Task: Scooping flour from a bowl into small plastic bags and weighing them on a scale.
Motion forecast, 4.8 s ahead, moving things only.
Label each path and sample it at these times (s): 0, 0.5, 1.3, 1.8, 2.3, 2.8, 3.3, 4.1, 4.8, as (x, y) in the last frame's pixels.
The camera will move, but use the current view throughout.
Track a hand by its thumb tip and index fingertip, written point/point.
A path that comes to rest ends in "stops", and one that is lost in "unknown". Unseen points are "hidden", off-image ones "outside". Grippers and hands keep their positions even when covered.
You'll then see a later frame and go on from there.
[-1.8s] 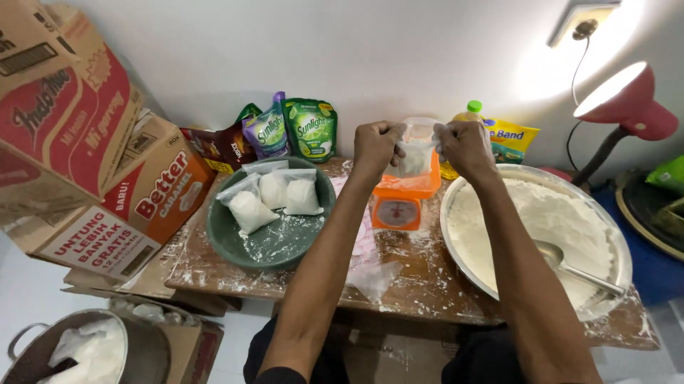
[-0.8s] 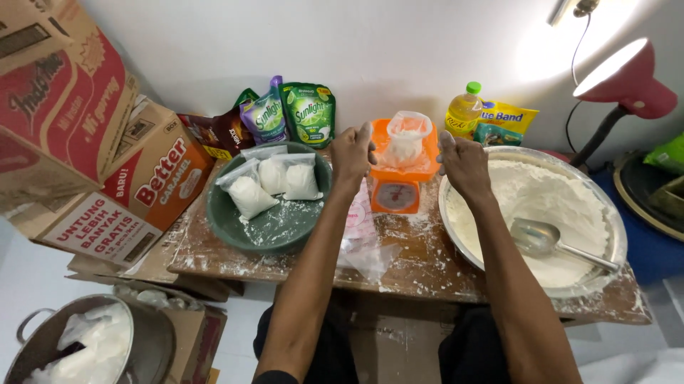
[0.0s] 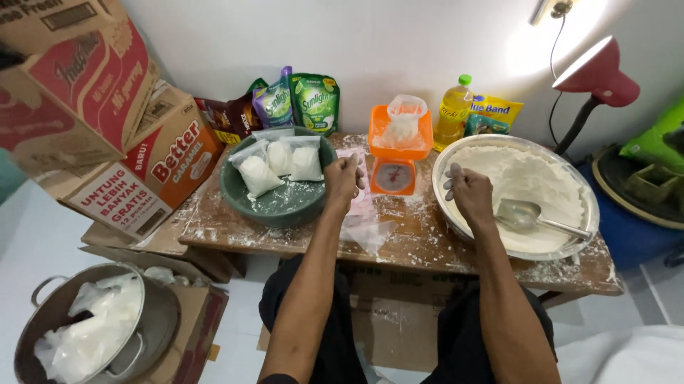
small open plastic bag of flour: (403, 122) (403, 122) (403, 122) (405, 119) (405, 118) (415, 109) (467, 127) (549, 203) (539, 201)
metal scoop: (533, 218) (533, 218) (533, 218) (533, 218) (533, 218) (533, 218) (533, 218) (540, 221) (546, 224)
left hand: (354, 157)/(360, 165) (355, 157)/(360, 164) (375, 105)/(374, 114) (395, 100)/(390, 108) (398, 100)/(399, 108) (407, 88)/(410, 92) (461, 103)/(459, 113) (559, 182)/(553, 182) (547, 177)/(542, 181)
right hand: (453, 167)/(445, 179) (453, 170)/(448, 180) (443, 118)/(439, 129) (422, 100)/(421, 121) (418, 106)/(414, 122) (434, 98)/(431, 116) (494, 112)/(486, 129) (582, 191)/(575, 208) (571, 226)/(575, 223)

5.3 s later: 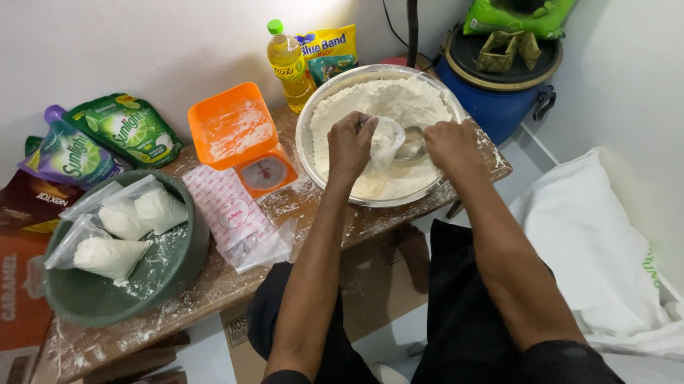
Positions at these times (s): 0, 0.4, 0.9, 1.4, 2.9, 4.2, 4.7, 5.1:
metal scoop: (417, 144) (444, 145) (435, 153) (414, 162) (419, 129) (413, 153) (402, 157) (402, 157)
left hand: (371, 121)/(372, 125) (370, 122)/(371, 127) (368, 124)/(369, 128) (366, 124)/(368, 128) (382, 132)/(381, 135) (379, 123)/(381, 121) (379, 124)/(383, 117) (372, 135)/(370, 115)
right hand: (438, 136)/(438, 152) (471, 122)/(473, 139) (451, 130)/(452, 145) (435, 152)/(436, 157) (435, 110)/(444, 132) (429, 157)/(431, 156) (413, 122)/(412, 135) (405, 120)/(407, 125)

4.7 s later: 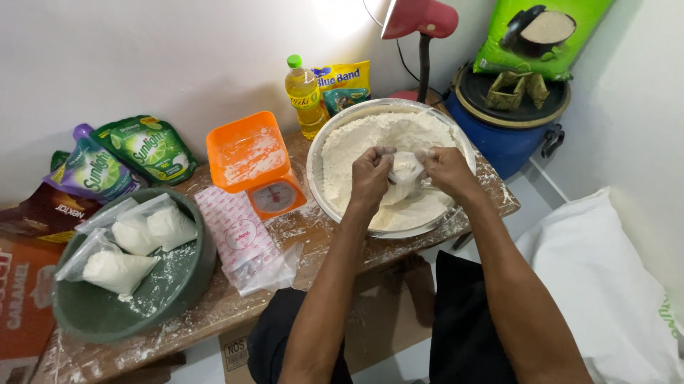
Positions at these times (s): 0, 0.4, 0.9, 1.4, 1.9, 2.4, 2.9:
small open plastic bag of flour: (402, 177) (397, 175) (379, 170) (308, 169) (216, 154) (200, 160) (197, 162)
left hand: (389, 157)/(393, 150) (382, 167)/(380, 149) (356, 155)/(353, 143) (284, 147)/(279, 140) (179, 135)/(177, 126) (170, 149)/(167, 143) (154, 153)/(157, 154)
right hand: (422, 157)/(421, 169) (414, 155)/(416, 159) (396, 148)/(396, 157) (321, 139)/(324, 149) (232, 118)/(237, 128) (214, 135)/(217, 142) (215, 134)/(230, 153)

